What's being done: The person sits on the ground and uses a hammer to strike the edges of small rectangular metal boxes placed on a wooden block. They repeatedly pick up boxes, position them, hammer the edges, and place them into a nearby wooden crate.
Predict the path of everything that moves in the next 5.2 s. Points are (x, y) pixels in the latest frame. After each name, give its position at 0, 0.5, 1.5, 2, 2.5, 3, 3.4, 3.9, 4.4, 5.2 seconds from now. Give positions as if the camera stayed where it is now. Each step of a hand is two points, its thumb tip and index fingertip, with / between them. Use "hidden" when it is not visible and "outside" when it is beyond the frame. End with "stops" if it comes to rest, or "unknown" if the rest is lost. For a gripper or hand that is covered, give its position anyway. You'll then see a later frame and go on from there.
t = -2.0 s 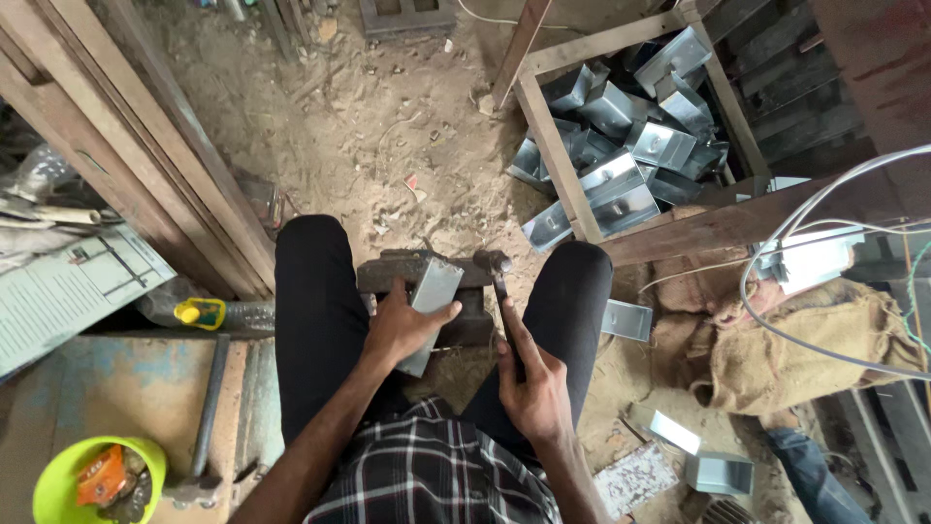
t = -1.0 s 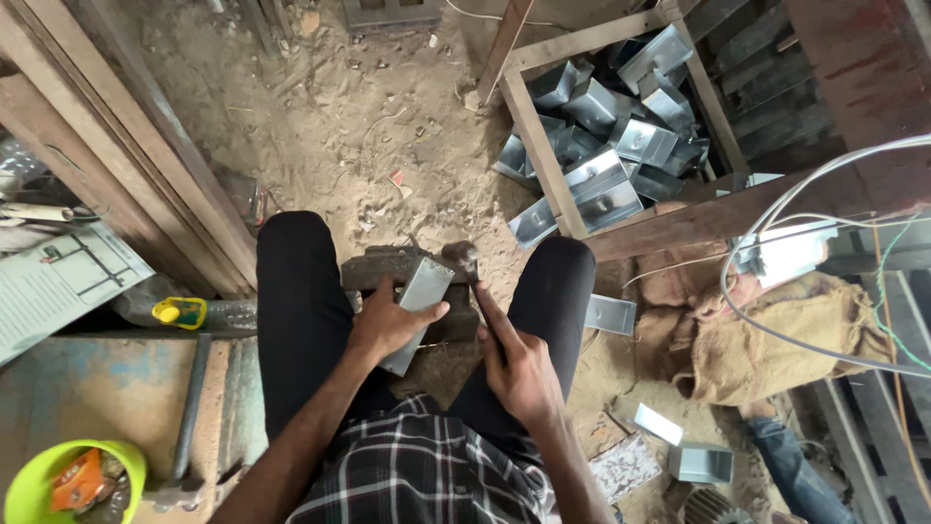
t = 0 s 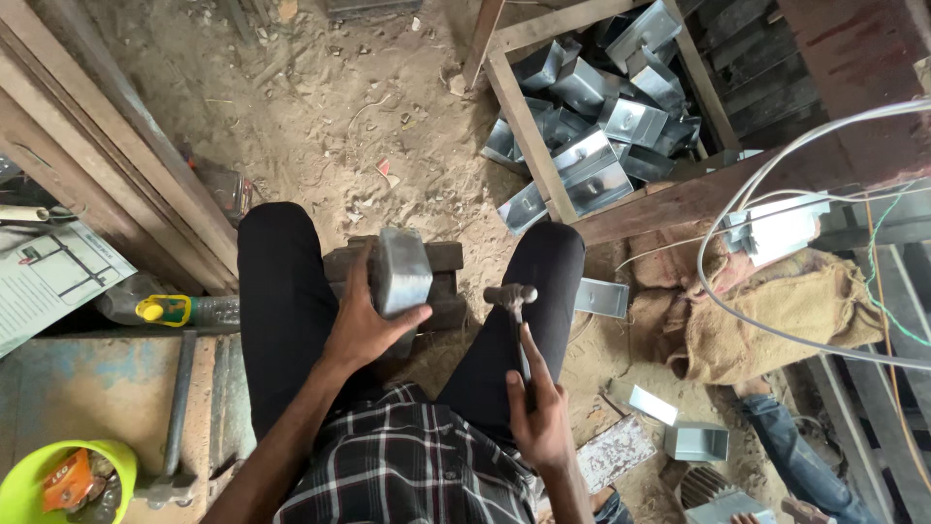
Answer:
ball-peen hammer: (519, 338) (495, 362) (490, 326) (524, 323) (496, 296) (439, 275) (489, 272) (514, 328) (513, 322) (518, 318)
rectangular sheet-metal box: (399, 272) (413, 307) (418, 305) (428, 324) (406, 282) (404, 278) (405, 279) (396, 284) (396, 289) (427, 296)
left hand: (430, 313)/(369, 241) (429, 342)/(396, 262) (427, 341)/(404, 262) (406, 354)/(410, 274) (407, 312)/(381, 297) (406, 309)/(380, 284) (406, 311)/(380, 286) (400, 296)/(400, 294) (404, 297)/(428, 315) (425, 343)/(380, 279)
right hand: (514, 370)/(531, 325) (496, 405)/(502, 363) (482, 361)/(496, 320) (515, 355)/(535, 314) (492, 335)/(504, 288) (452, 314)/(444, 263) (484, 315)/(499, 269) (507, 358)/(529, 320) (507, 352)/(527, 316) (516, 350)/(529, 312)

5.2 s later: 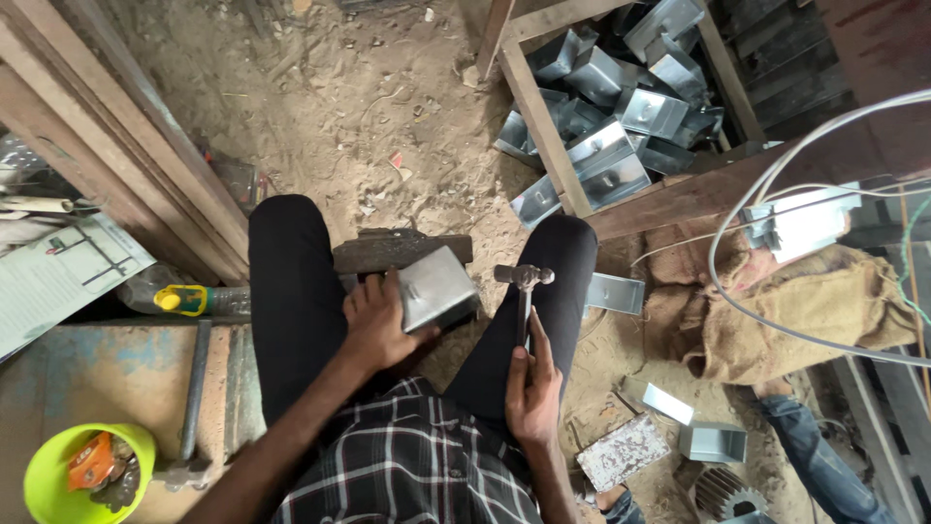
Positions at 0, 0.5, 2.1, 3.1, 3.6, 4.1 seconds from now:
ball-peen hammer: (524, 313) (530, 309) (487, 325) hidden hidden hidden
rectangular sheet-metal box: (435, 290) (403, 263) (695, 138) stops
left hand: (432, 337)/(388, 272) (420, 267)/(388, 264) (420, 340)/(438, 293) unknown
right hand: (521, 345)/(535, 307) (523, 343)/(542, 307) (512, 340)/(502, 312) (615, 293)/(654, 320) (610, 301)/(626, 293) (624, 288)/(625, 301)

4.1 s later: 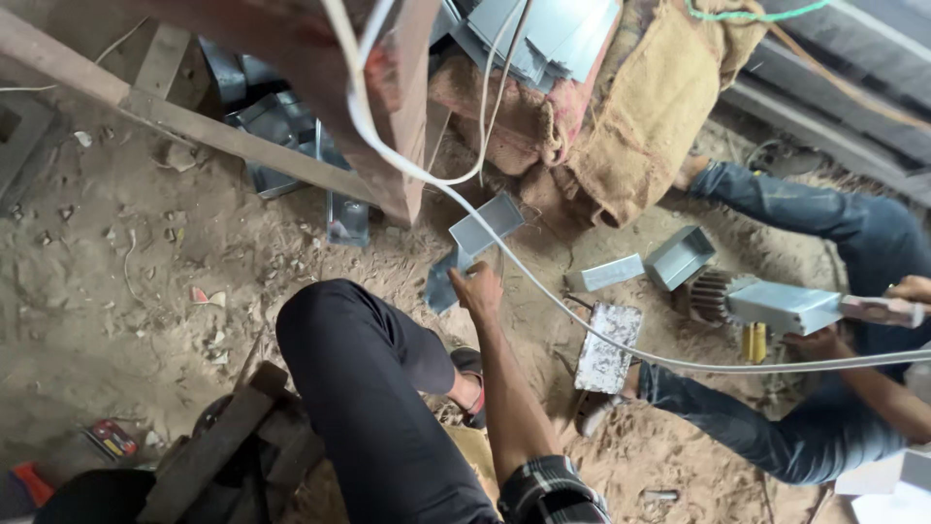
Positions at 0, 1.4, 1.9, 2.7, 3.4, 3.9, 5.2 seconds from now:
rectangular sheet-metal box: (445, 281) outside outside outside outside outside outside
left hand: (210, 513)/(182, 492) outside outside outside outside outside outside
right hand: (450, 266)/(467, 268) outside/(231, 513) outside outside outside outside outside

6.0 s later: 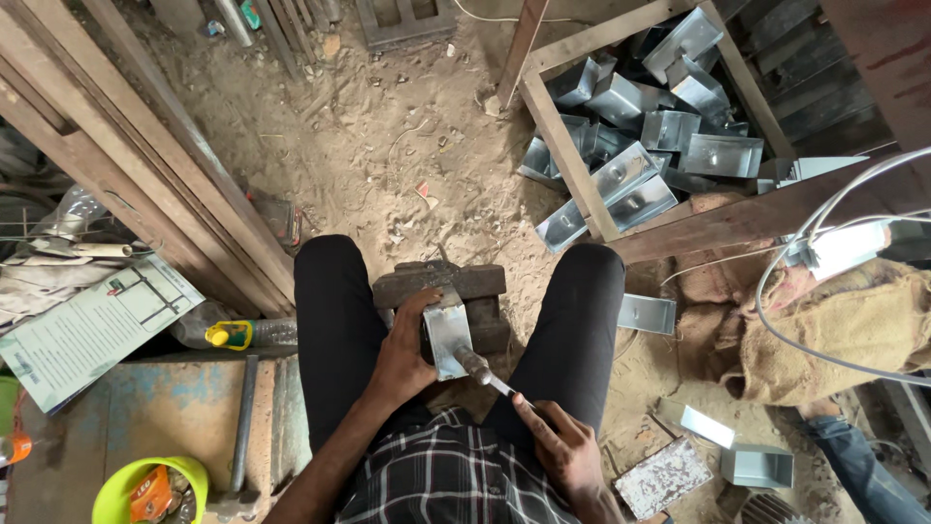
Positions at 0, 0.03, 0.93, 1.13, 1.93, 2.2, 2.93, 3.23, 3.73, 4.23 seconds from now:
ball-peen hammer: (499, 386) (499, 385) (499, 387) (498, 386) (550, 363) (532, 363) (505, 327) (497, 322) (483, 307) (488, 325)
rectangular sheet-metal box: (448, 338) (449, 337) (449, 336) (449, 337) (460, 312) (454, 309) stops
left hand: (459, 363)/(437, 296) (460, 363)/(436, 296) (463, 367)/(439, 295) (463, 365)/(439, 296) (471, 339)/(444, 324) (464, 332)/(436, 310) stops
right hand: (539, 426)/(518, 394) (539, 426)/(518, 394) (540, 429)/(518, 396) (539, 428)/(516, 396) (561, 401)/(561, 377) (551, 407)/(543, 371) (525, 381)/(515, 338) (517, 370)/(502, 325) (509, 358)/(494, 314) (510, 369)/(502, 326)

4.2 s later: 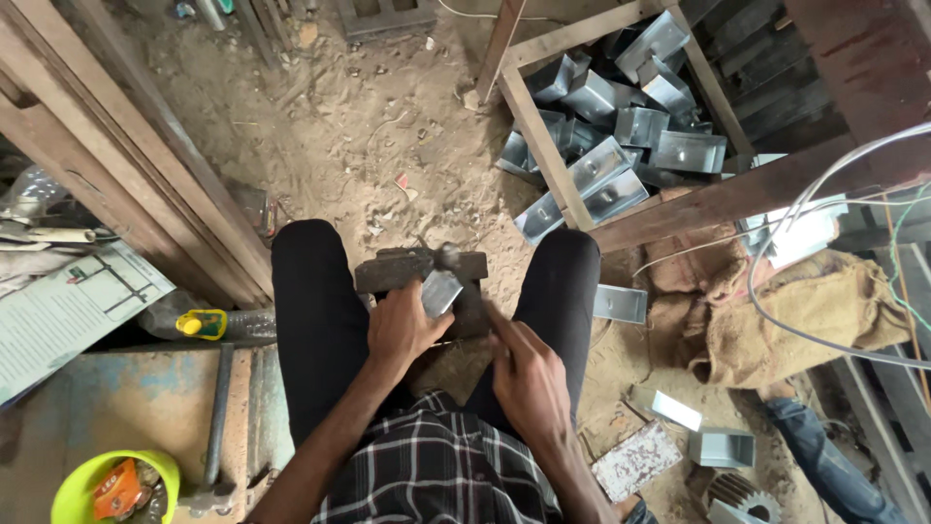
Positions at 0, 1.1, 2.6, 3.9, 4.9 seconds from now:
ball-peen hammer: (477, 297) (519, 369) (465, 372) (546, 390) (493, 392)
rectangular sheet-metal box: (438, 293) (441, 299) (443, 325) (448, 328) (451, 324)
left hand: (453, 314)/(420, 288) (451, 338)/(417, 265) (442, 366)/(424, 288) (443, 369)/(430, 288) (445, 364)/(434, 288)
right hand: (498, 340)/(490, 298) (536, 400)/(543, 381) (489, 397)/(491, 379) (556, 403)/(550, 399) (506, 410)/(513, 405)

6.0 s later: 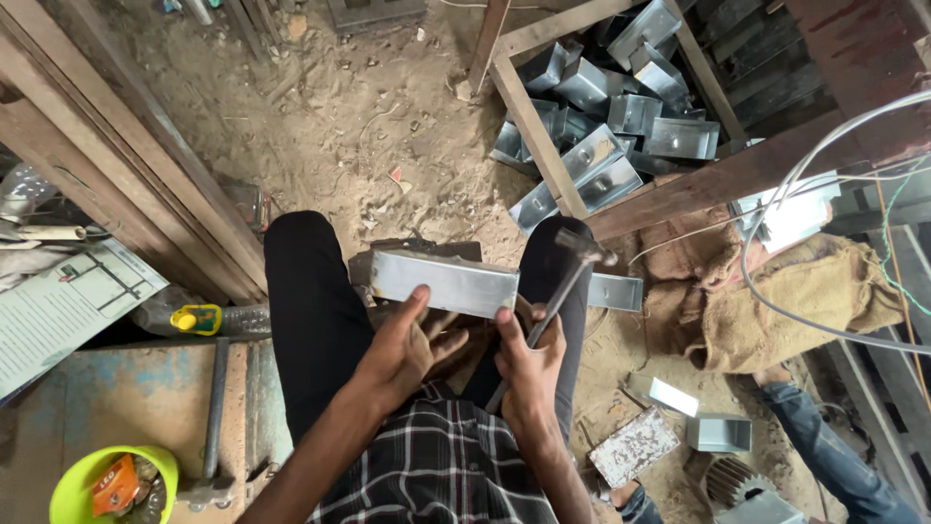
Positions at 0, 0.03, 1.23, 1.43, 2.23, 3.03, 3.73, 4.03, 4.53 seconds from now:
ball-peen hammer: (556, 301) (558, 302) (517, 335) (515, 331) (495, 362) (498, 404) (492, 351) (499, 344) (492, 343)
rectangular sheet-metal box: (444, 284) (448, 286) (424, 304) (424, 297) (430, 308) (431, 309) stops
left hand: (422, 295)/(431, 292) (424, 298)/(433, 299) (433, 335)/(412, 263) (434, 336)/(409, 260) (430, 340)/(417, 266) (426, 338)/(420, 268) (439, 343)/(427, 270) stops
right hand: (504, 316)/(528, 315) (508, 314)/(532, 314) (529, 366)/(526, 375) (524, 365)/(518, 373) (506, 397)/(515, 394) (508, 423)/(514, 408) (502, 370)/(513, 372) (506, 360)/(516, 360) (503, 360)/(513, 359)

